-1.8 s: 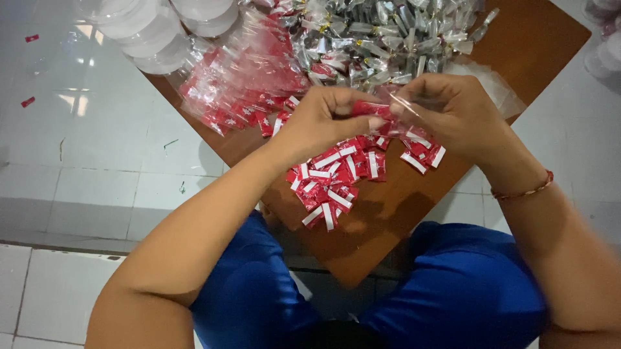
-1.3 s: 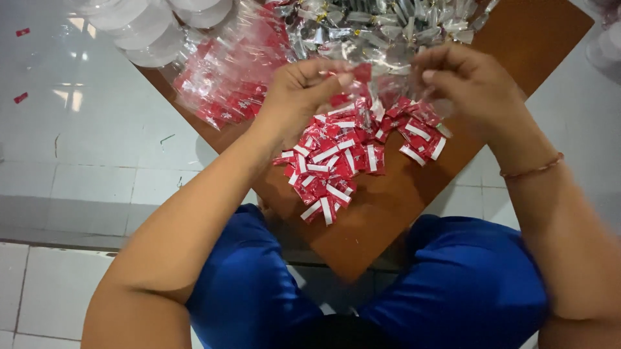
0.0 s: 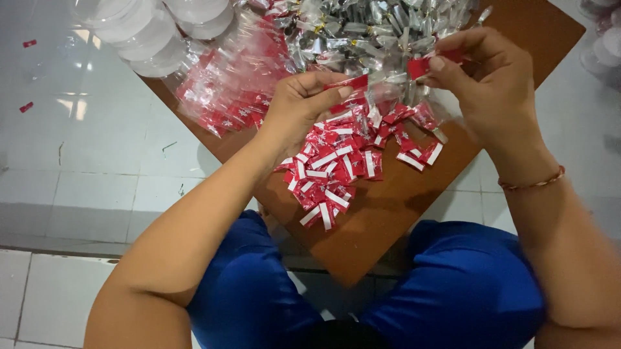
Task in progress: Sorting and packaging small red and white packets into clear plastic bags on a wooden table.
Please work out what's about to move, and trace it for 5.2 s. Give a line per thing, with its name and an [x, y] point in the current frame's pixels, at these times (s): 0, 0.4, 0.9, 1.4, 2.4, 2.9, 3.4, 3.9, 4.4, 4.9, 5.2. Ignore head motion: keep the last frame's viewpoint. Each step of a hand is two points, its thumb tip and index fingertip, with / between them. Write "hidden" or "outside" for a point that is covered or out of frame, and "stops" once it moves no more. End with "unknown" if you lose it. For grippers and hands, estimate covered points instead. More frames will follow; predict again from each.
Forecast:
clear plastic bag with red packets: [367, 95] [369, 97] [377, 105] [384, 112] [383, 113] [380, 111] [375, 91] [373, 92] [370, 111] [372, 116] [367, 121]
small red and white packet: [427, 66] [417, 69] [408, 79] [380, 99] [381, 111] [374, 108] hidden hidden hidden hidden hidden
left hand: [347, 92]/[347, 80] [349, 94]/[350, 84] [361, 108]/[364, 99] [365, 118]/[371, 109] [372, 120]/[380, 117] [375, 124]/[333, 131] [360, 100]/[362, 97] [363, 116]/[365, 73] [356, 107]/[359, 106] [368, 117]/[366, 93] [364, 117]/[369, 109]
right hand: [429, 62]/[436, 50] [416, 75]/[421, 60] [404, 90]/[418, 67] [399, 100]/[389, 88] [400, 110]/[390, 106] [386, 110]/[395, 116] [440, 63]/[390, 76] [404, 87]/[396, 80] [397, 102]/[391, 101] [377, 122]/[374, 109] [377, 126]/[374, 112]

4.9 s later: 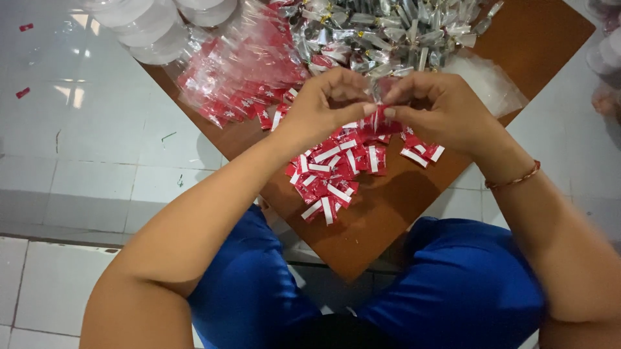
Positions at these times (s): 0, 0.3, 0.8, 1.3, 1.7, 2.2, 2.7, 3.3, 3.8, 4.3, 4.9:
clear plastic bag with red packets: [380, 111] [375, 115] [338, 93] [212, 85] [173, 114] [188, 110] [209, 102] hidden hidden hidden hidden
left hand: [377, 111]/[375, 86] [372, 111]/[377, 103] [320, 82]/[333, 83] [182, 77]/[187, 73] [141, 112]/[146, 106] [160, 108]/[155, 108] [193, 103]/[192, 92] [157, 72]/[134, 54] [366, 74]/[371, 22] [381, 158]/[392, 116] [369, 72]/[379, 88]
right hand: [385, 117]/[383, 104] [385, 121]/[382, 106] [390, 117]/[384, 112] [395, 117]/[387, 105] [396, 121]/[387, 110] [395, 124]/[388, 113] [395, 124]/[388, 115] [433, 91]/[422, 84] [460, 88]/[472, 77] [458, 91]/[453, 81] [382, 114]/[384, 107]

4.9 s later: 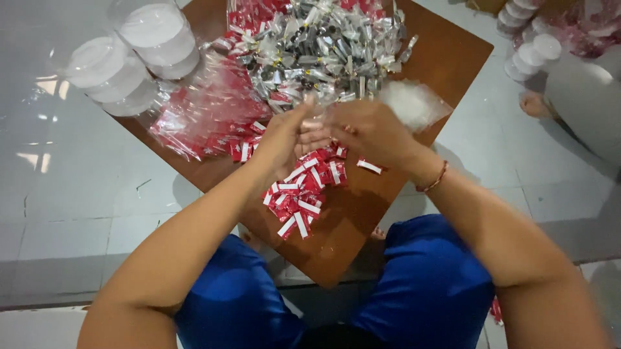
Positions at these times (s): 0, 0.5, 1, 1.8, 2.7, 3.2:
clear plastic bag: [322, 118] [328, 120] [305, 107] [313, 106] [312, 86] [322, 99]
left hand: [311, 97]/[325, 110] [327, 120]/[327, 112] [293, 81]/[306, 105] [282, 67]/[296, 83] [291, 69]/[306, 90] [310, 85]/[309, 95]
right hand: [329, 129]/[330, 124] [333, 102]/[331, 111] [304, 100]/[310, 97] unknown

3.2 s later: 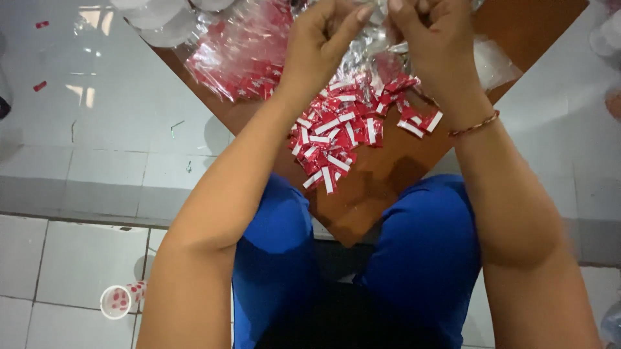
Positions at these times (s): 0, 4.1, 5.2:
clear plastic bag: [374, 34] [366, 48] [363, 50]
left hand: [363, 13]/[359, 29] [355, 59]/[363, 45] [354, 67]/[360, 51]
right hand: outside/[398, 29] [379, 38]/[396, 27] [368, 64]/[371, 60]

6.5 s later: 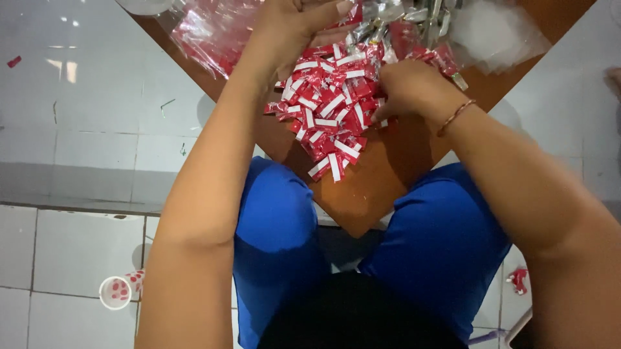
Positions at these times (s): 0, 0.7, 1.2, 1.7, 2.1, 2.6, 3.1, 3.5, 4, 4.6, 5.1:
clear plastic bag: [359, 14] [368, 12] [373, 10] [374, 9] [378, 9] [377, 16] [378, 20] [382, 19] [379, 33] [393, 39] [381, 25]
small red and white packet: [385, 114] outside outside outside outside outside [376, 13] [379, 21] [360, 32] hidden hidden
left hand: [343, 10]/outside [351, 15]/[359, 1] [348, 15]/outside [348, 16]/outside [349, 15]/outside [353, 22]/[359, 1] [361, 33]/[368, 15] [368, 41]/[377, 28] [374, 45]/[373, 47] [379, 48]/[386, 47] [372, 31]/[385, 16]
right hand: [375, 124]/[389, 97] [413, 0]/outside outside outside outside [411, 1]/outside [401, 6]/outside [390, 23]/outside [380, 33]/[386, 29] [386, 38]/[385, 29] [397, 13]/[390, 7]

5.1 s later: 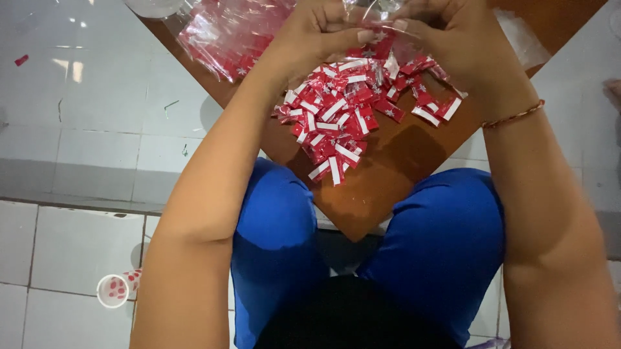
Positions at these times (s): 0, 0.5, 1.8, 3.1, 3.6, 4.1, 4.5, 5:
clear plastic bag: [380, 34] [382, 34] [359, 24] [378, 31] [386, 34] [382, 35] [386, 40] [385, 41]
small red and white packet: [389, 110] [389, 110] [395, 104] [398, 6] [387, 14] [376, 23] [378, 28] [372, 20]
left hand: [372, 39]/[385, 25] [375, 44]/[387, 28] [354, 20]/outside [363, 32]/[370, 12] [370, 38]/[375, 21] [374, 45]/[347, 47] [382, 51]/[346, 54] [371, 29]/[348, 52]
right hand: [396, 23]/[390, 17] [387, 28]/[389, 22] [390, 101]/[404, 102] [417, 9]/outside [412, 6]/outside [401, 10]/outside [395, 13]/[403, 4] [403, 24]/[403, 12]

